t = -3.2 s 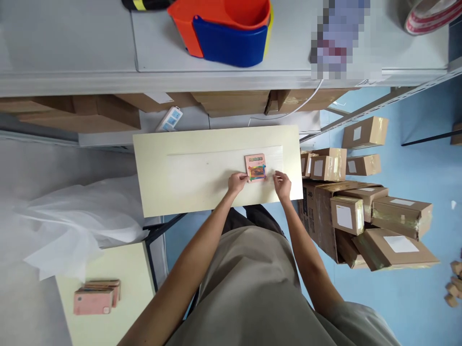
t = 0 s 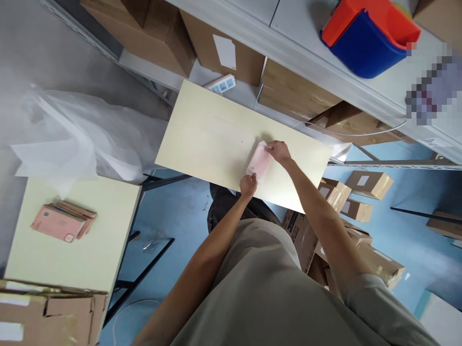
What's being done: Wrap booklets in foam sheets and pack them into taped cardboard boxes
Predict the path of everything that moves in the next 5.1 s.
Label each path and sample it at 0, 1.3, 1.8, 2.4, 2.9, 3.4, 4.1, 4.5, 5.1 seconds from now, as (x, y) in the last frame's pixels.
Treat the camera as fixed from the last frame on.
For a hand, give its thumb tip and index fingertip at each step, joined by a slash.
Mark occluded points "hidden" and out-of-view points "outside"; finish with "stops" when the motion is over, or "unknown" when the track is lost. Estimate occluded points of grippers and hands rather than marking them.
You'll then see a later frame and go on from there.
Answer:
pink booklet: (260, 161) (263, 159) (261, 159) (248, 155) (248, 156) (229, 148) (223, 152) (223, 151) (194, 116)
white foam sheet: (238, 146) (244, 150) (238, 153) (233, 150) (234, 152) (223, 148) (221, 151) (221, 151) (195, 115)
left hand: (255, 173)/(258, 182) (258, 173)/(256, 159) (230, 167)/(234, 159) (219, 167)/(227, 162) (207, 160)/(217, 158) (204, 163)/(217, 159) (204, 155)/(207, 149) (213, 152)/(212, 153) (180, 116)/(186, 117)
right hand: (266, 149)/(266, 150) (265, 167)/(267, 168) (261, 166)/(262, 165) (234, 161)/(239, 157) (243, 168)/(255, 165) (227, 162)/(228, 160) (227, 158)/(233, 155) (227, 159)/(233, 160) (204, 125)/(204, 124)

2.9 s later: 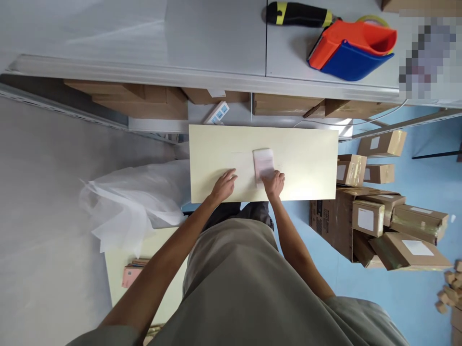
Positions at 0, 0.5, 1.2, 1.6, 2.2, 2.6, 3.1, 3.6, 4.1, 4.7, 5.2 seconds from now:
pink booklet: (264, 166) (249, 167) (243, 171) (242, 171) (208, 150) (207, 149) (211, 150) stops
white foam sheet: (251, 167) (242, 168) (241, 171) (241, 171) (208, 149) (207, 148) (211, 150) stops
left hand: (232, 183)/(239, 178) (231, 187)/(240, 179) (228, 180)/(227, 173) (234, 174)/(234, 176) (197, 155)/(201, 153) (202, 157)/(204, 155) (194, 209)/(197, 204) (191, 294)/(194, 283) (193, 339)/(189, 330) outside outside
right hand: (264, 177)/(273, 172) (251, 180)/(251, 177) (247, 175)/(252, 170) (247, 176)/(253, 174) (219, 155)/(218, 154) (217, 155)/(217, 151) (204, 198)/(205, 190) (205, 264)/(205, 256) (199, 322)/(201, 310) outside outside

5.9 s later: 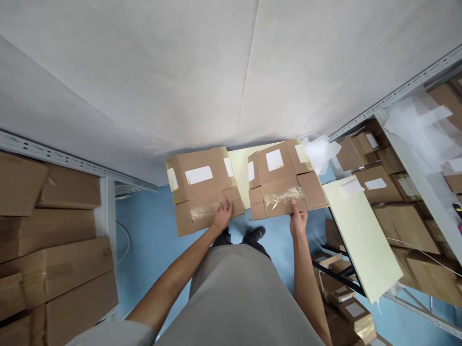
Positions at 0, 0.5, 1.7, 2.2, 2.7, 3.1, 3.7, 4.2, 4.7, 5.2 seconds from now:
cardboard box with white labels: (286, 180) (296, 170) (388, 232) (397, 232) (396, 233) (396, 234) (402, 240) (403, 236) (406, 232) (407, 233)
flattened cardboard box: (205, 189) (202, 178) (298, 189) hidden hidden hidden hidden hidden hidden hidden
left hand: (227, 217)/(231, 202) (206, 190)/(214, 170) (351, 189)/(360, 178) (389, 198)/(387, 194) (393, 206)/(386, 203) (392, 215)/(391, 214) (413, 229)/(400, 215) (397, 216)/(392, 212) (413, 217)/(404, 211) (413, 231)/(401, 223)
right hand: (292, 201)/(291, 200) (306, 197)/(304, 196) (412, 268)/(401, 265) (436, 272)/(426, 270) (432, 263)/(429, 267) (434, 259)/(426, 256) (444, 258)/(437, 252) (453, 254)/(444, 252) (446, 245)/(436, 246) (459, 248)/(437, 244)

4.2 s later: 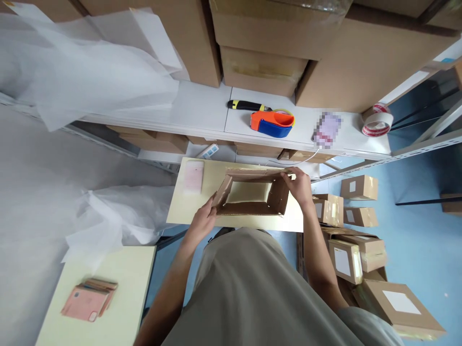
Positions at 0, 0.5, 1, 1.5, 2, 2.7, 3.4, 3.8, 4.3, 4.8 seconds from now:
orange and blue tape dispenser: (272, 123) (272, 123) (272, 123) (272, 123) (272, 123) (272, 123) (247, 151) (228, 169) (196, 184) (213, 197)
left hand: (215, 205)/(217, 191) (218, 195)/(217, 184) (236, 207)/(232, 194) (229, 183)/(225, 171) (226, 184)/(226, 176) (237, 153)/(236, 143) (235, 167)/(236, 162) (196, 175)/(201, 161) (161, 175)/(164, 179) (177, 179)/(188, 183)
right hand: (283, 172)/(281, 171) (271, 171)/(273, 173) (277, 164)/(272, 169) (277, 183)/(279, 175) (272, 189)/(274, 180) (274, 153)/(286, 133) (243, 161)/(254, 155) (221, 182)/(234, 172) (213, 197)/(214, 184) (203, 204)/(226, 202)

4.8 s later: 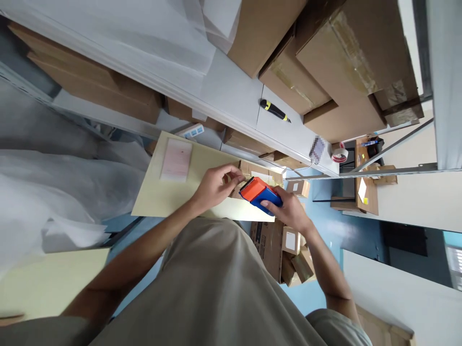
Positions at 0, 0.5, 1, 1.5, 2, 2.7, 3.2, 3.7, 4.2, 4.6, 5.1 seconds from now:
cardboard box with white labels: (253, 175) (246, 181) (246, 180) (247, 179) (252, 182) (254, 183) (258, 187) (249, 186) (251, 185) (251, 179) (278, 186)
orange and blue tape dispenser: (261, 194) (291, 190) (275, 182) (272, 182) (289, 187) (279, 185) (295, 188) (294, 191) (283, 190) (279, 191) (303, 171)
left hand: (245, 175)/(240, 179) (226, 173)/(221, 177) (233, 174)/(230, 179) (240, 188)/(240, 168) (242, 190)/(242, 176) (245, 180)/(238, 173) (244, 178)/(240, 177) (236, 179)/(231, 178) (237, 178)/(233, 177) (238, 170)/(232, 170) (299, 174)/(299, 169)
right hand: (261, 201)/(269, 199) (287, 190)/(297, 198) (266, 180)/(288, 190) (263, 182)/(286, 191) (281, 188)/(301, 192) (274, 185)/(280, 185) (294, 189)/(301, 192) (293, 191)/(297, 192) (281, 192)/(283, 191) (276, 192)/(279, 193) (303, 176)/(306, 175)

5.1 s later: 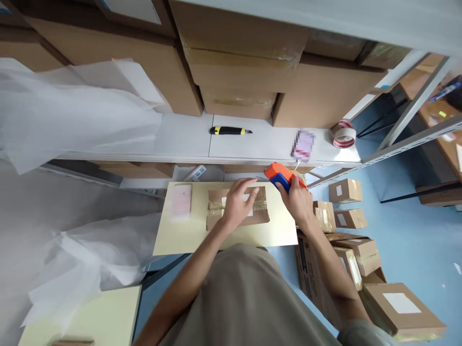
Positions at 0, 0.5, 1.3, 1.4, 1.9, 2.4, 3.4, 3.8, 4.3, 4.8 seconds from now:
orange and blue tape dispenser: (284, 178) (267, 144) stops
left hand: (255, 188)/(256, 181) (254, 173)/(257, 159) (213, 212)/(214, 212) (210, 211)/(212, 210) (211, 232)/(212, 229) (207, 222)/(210, 211) (210, 209)/(212, 216) (213, 202)/(210, 202) (203, 206)/(204, 199) (211, 214)/(215, 217)
right hand: (279, 184)/(290, 181) (264, 152)/(269, 145) (259, 205)/(261, 209) (261, 206)/(262, 208) (262, 226)/(263, 223) (270, 220)/(268, 218) (271, 210)/(266, 211) (263, 200)/(268, 197) (274, 199)/(274, 194) (263, 183)/(261, 184)

